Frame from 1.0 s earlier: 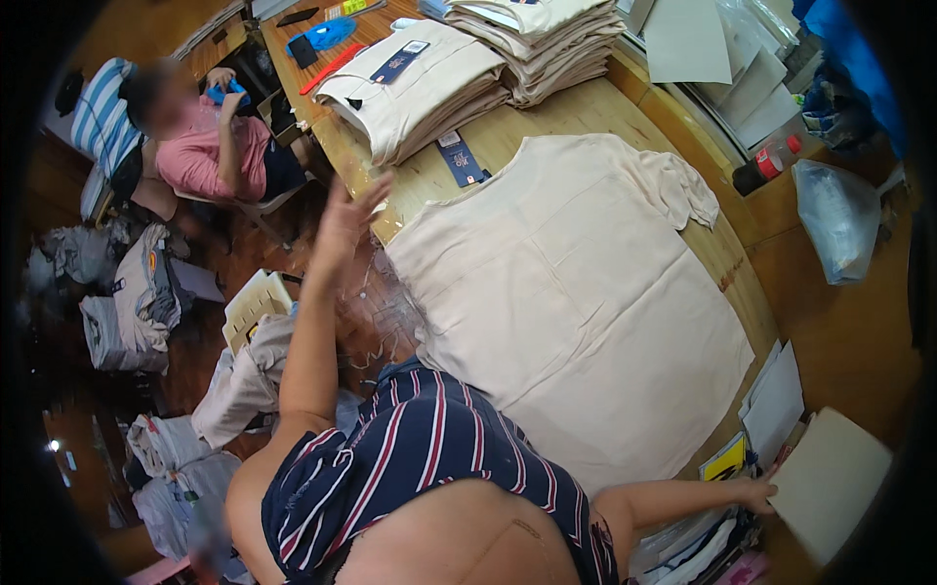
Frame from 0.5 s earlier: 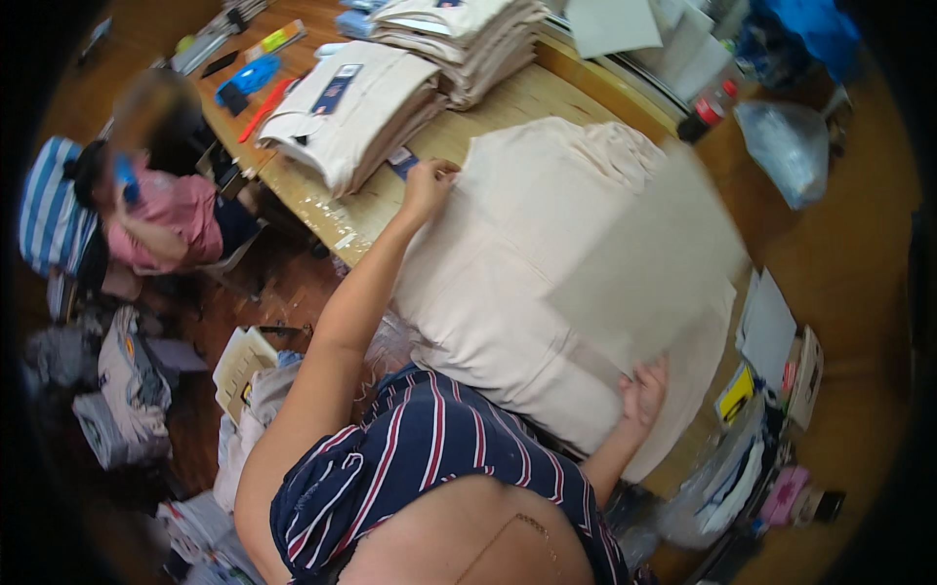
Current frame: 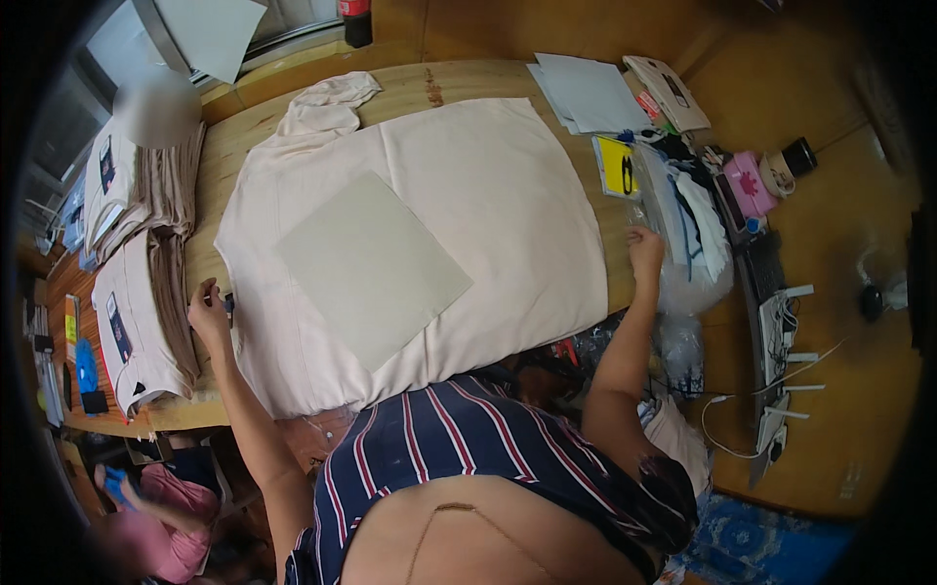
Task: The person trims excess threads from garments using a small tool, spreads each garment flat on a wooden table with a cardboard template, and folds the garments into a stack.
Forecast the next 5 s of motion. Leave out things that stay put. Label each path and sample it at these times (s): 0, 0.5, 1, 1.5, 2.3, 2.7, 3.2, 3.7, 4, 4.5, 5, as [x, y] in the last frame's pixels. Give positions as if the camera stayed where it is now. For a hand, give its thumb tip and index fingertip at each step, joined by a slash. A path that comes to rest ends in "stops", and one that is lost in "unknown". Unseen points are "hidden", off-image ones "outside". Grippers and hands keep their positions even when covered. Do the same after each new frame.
grey cardboard template: [375, 269] [375, 269] [375, 269] [375, 269] [375, 269] [375, 269] [375, 269] [375, 269] [337, 217] [308, 291] [304, 293]
black thread snips: [628, 175] [617, 155] [605, 136] [244, 266] [301, 203] [452, 221] [610, 250] stops
cream short-sleeved shirt: [417, 241] [379, 255] [371, 256] [357, 254] [343, 264] [358, 268] [371, 268] [371, 268] [371, 268] [372, 256] [395, 246]
left hand: [211, 288]/[209, 282] [219, 299]/[216, 291] [237, 293]/[236, 289] [217, 294]/[223, 295] [209, 337]/[211, 341] [255, 413]/[245, 415] [270, 376]/[245, 363] [273, 312]/[262, 301] [331, 301]/[311, 277] [226, 390]/[212, 382] [301, 374]/[285, 360]
right hand: [633, 232]/[630, 225] [625, 167]/[630, 154] [601, 147]/[610, 137] [254, 270]/[258, 261] [321, 210]/[320, 198] [579, 206]/[588, 189] [422, 307]/[413, 306] [411, 290]/[411, 298] [395, 232]/[400, 220] [367, 255]/[374, 222] [414, 220]/[426, 190]

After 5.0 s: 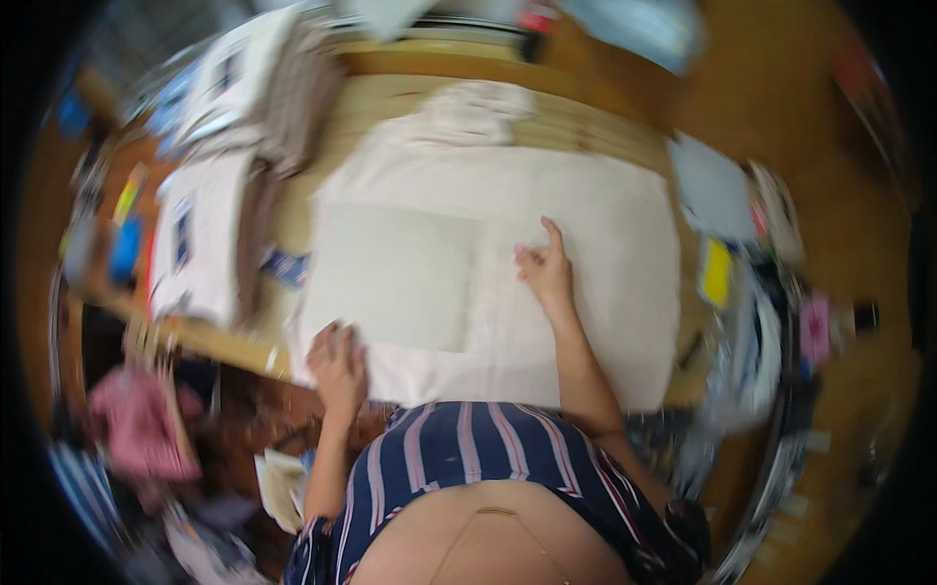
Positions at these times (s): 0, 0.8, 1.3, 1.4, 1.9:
black thread snips: [691, 351] [603, 228] [331, 185] stops
left hand: [359, 348]/[349, 329] [315, 207]/[310, 204] [311, 202]/[309, 205] [306, 202]/[305, 205] [315, 204]/[314, 205]
right hand: [529, 252]/[548, 228] [614, 222]/[624, 203] [335, 200]/[339, 189] stops

